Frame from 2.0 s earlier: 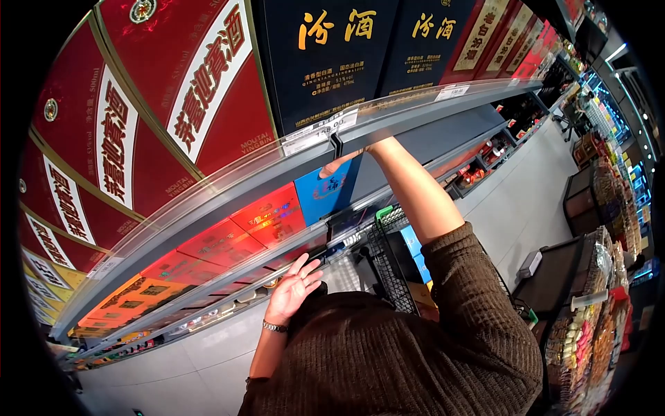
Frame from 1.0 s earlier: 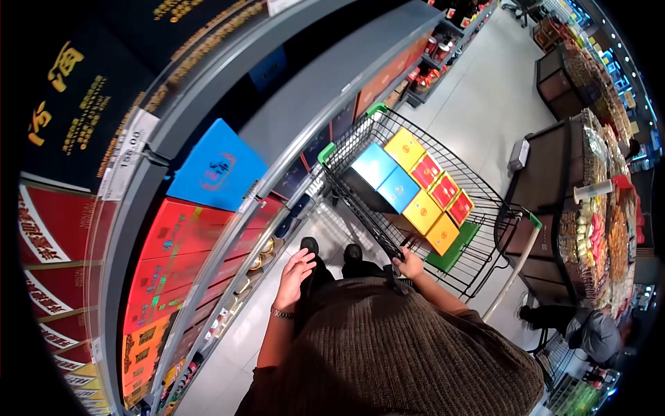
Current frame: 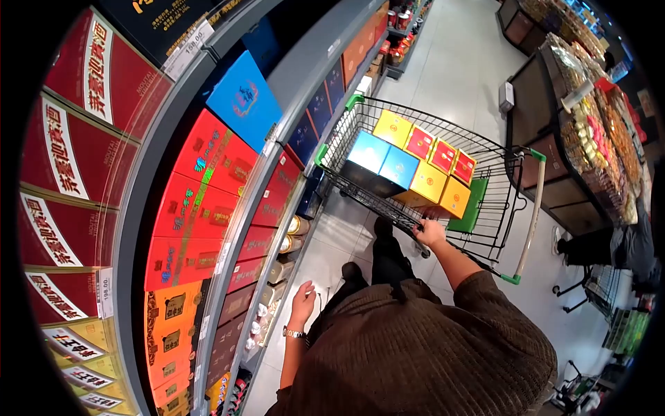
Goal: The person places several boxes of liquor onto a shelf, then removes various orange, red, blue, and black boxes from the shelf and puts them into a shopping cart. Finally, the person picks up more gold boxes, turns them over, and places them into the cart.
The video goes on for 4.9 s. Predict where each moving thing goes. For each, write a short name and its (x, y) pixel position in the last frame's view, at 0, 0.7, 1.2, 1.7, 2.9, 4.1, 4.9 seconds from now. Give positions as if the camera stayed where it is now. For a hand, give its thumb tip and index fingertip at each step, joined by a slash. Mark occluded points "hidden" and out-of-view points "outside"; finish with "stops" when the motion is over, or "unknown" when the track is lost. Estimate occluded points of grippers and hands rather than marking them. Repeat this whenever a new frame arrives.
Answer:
wire shopping cart with green trim: (426, 182) (422, 254) (414, 303) (386, 325) (333, 372) (340, 373) (340, 373)
left hand: (314, 292)/(310, 281) (315, 358)/(314, 353) (317, 378)/(315, 371) (303, 400)/(305, 399) unknown
right hand: (415, 229)/(418, 227) (408, 300)/(415, 298) (405, 343)/(413, 341) (383, 360)/(395, 360) (331, 387)/(340, 391) (327, 393)/(335, 395) outside

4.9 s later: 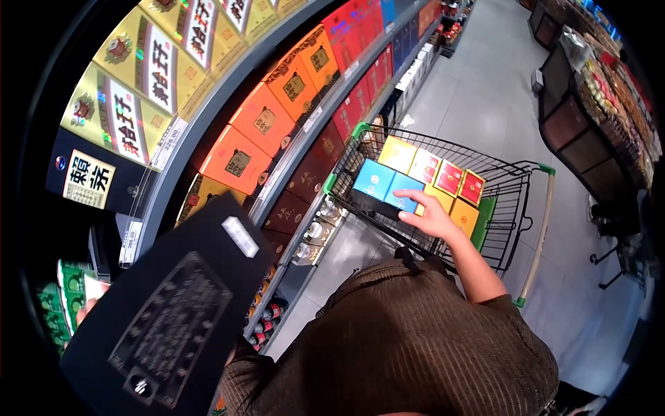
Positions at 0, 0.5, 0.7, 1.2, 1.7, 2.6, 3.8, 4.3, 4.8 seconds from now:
dark navy Laimao liquor box: (171, 312) (422, 224) (448, 228) (459, 232) (463, 247) (436, 242) hidden hidden hidden
dark navy Laimao liquor box: (93, 179) (93, 179) (93, 179) (93, 179) (93, 179) (93, 179) (90, 179) (89, 179) (61, 242)
left hand: (118, 367)/(92, 344) (416, 255)/(388, 173) (446, 251)/(448, 186) (405, 238)/(406, 202) (357, 270)/(347, 251) (362, 283)/(352, 267) (91, 199)/(81, 187) (109, 188)/(82, 174) (93, 244)/(74, 243)
right hand: (400, 217)/(397, 195) (436, 263)/(438, 180) (458, 251)/(455, 187) (462, 245)/(469, 211) (475, 247)/(497, 234) (442, 241)/(465, 238) (421, 240)/(422, 241) stops

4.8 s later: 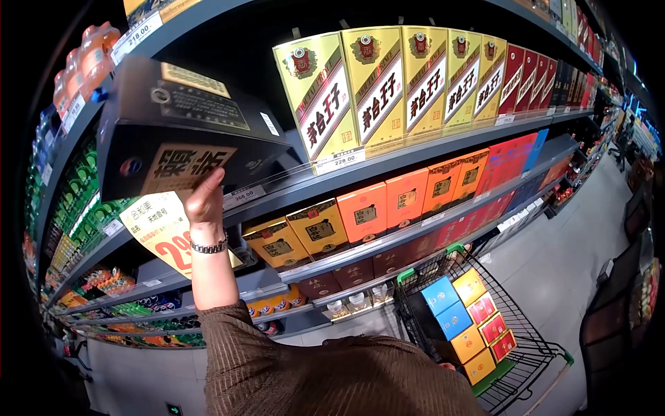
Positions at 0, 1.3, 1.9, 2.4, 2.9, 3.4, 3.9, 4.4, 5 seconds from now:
dark navy Laimao liquor box: (187, 135) (464, 318) (479, 354) (483, 358) (466, 366) (462, 364) (453, 354) (453, 354) hidden
left hand: (217, 172)/(198, 150) (420, 327)/(454, 280) (455, 350)/(495, 345) (472, 352)/(505, 356) (431, 323)/(446, 307) (373, 318)/(375, 309) (353, 319)/(355, 309) (340, 319)/(341, 310) (256, 236)/(258, 224)
right hand: (438, 366)/(438, 365) (457, 364)/(497, 313) (468, 379)/(510, 372) (479, 378)/(513, 359) (474, 378)/(488, 379) (468, 374)/(481, 377) (449, 356)/(467, 366) (445, 362)/(459, 366) (454, 330)/(454, 329)

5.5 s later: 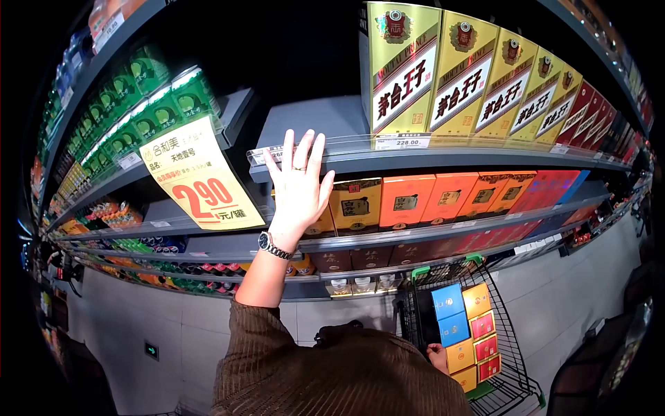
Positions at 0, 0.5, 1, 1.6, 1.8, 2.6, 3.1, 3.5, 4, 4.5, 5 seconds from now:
gold Moutai Prince box: (401, 75) (401, 75) (401, 75) (398, 71) (400, 73) (301, 155) (479, 335) (494, 338) (509, 286) (497, 272) (485, 279)
left hand: (327, 173)/(320, 135) (333, 178)/(325, 137) (382, 96)/(346, 54) (395, 81)/(390, 53) (398, 86)/(390, 45) (303, 208)/(261, 161) (458, 339)/(486, 289) (477, 350)/(508, 305) (425, 320)/(440, 297) (366, 303)/(371, 290) (377, 315)/(380, 300)
right hand: (426, 348)/(427, 346) (423, 354)/(426, 351) (432, 350)/(434, 350) (441, 360)/(439, 365) (440, 366)/(439, 370) (432, 384)/(434, 386) (508, 372)/(554, 310) (503, 364)/(522, 314) (513, 308)/(522, 277) (498, 288)/(509, 264) (481, 288)/(488, 267)

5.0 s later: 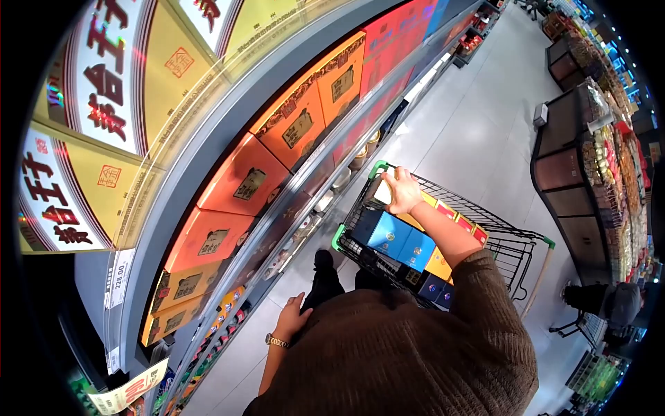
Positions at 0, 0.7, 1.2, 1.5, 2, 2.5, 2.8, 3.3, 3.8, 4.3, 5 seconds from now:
gold Moutai Prince box: (389, 190) (403, 187) (437, 285) (434, 294) (443, 283) (485, 260) (481, 244) (485, 268) stops
left hand: (310, 310)/(302, 293) (306, 310)/(298, 294) (306, 294)/(302, 276) (311, 287)/(311, 269) (310, 285)/(309, 265) (315, 288)/(312, 270) (318, 289)/(314, 272) (314, 288)/(310, 274) (311, 287)/(307, 273) (323, 283)/(320, 266) unknown
right hand: (390, 205)/(383, 176) (414, 203)/(423, 169) (461, 297)/(481, 281) (456, 307)/(474, 297) (465, 294)/(477, 285) (499, 270)/(518, 264) (502, 255)/(510, 255) (485, 291)/(480, 285) (485, 290)/(482, 282) (479, 284)/(475, 276) (390, 271)/(390, 262)

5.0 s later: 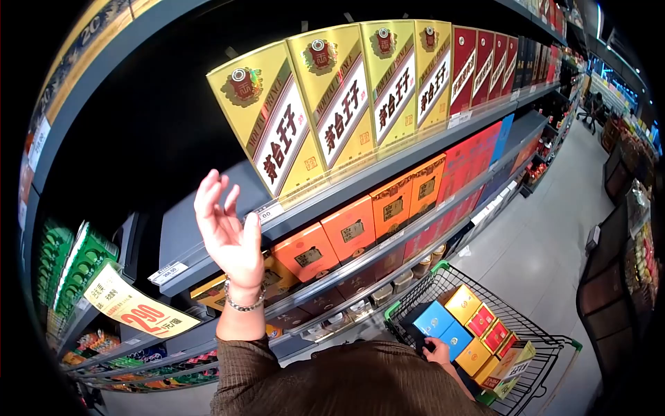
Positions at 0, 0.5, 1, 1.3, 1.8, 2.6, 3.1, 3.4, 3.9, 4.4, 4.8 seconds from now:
gold Moutai Prince box: (507, 369) (507, 369) (507, 369) (507, 369) (513, 366) (504, 335) (514, 350) (521, 356) (520, 359) (529, 366) (549, 376)
gold Moutai Prince box: (268, 125) (268, 125) (267, 123) (252, 117) (239, 127) (236, 142) (235, 148) (237, 144) (254, 124) (319, 164) (446, 260)
left hand: (255, 213)/(213, 180) (267, 149)/(221, 107) (279, 153)/(248, 106) (255, 143)/(253, 128) (238, 136)/(243, 131) (226, 139)/(233, 141) (220, 138)/(229, 138) (222, 138)/(231, 138) (267, 153)/(263, 143) (316, 196)/(237, 150) (434, 302)/(457, 304)
right hand: (424, 349)/(426, 341) (422, 354)/(419, 349) (421, 352)/(420, 347) (474, 343)/(478, 343) (502, 373)/(523, 375) (502, 360)/(521, 333) (507, 350)/(525, 353) (516, 357)/(531, 361) (494, 361)/(515, 352) (494, 352)/(513, 340) (458, 320)/(483, 296)

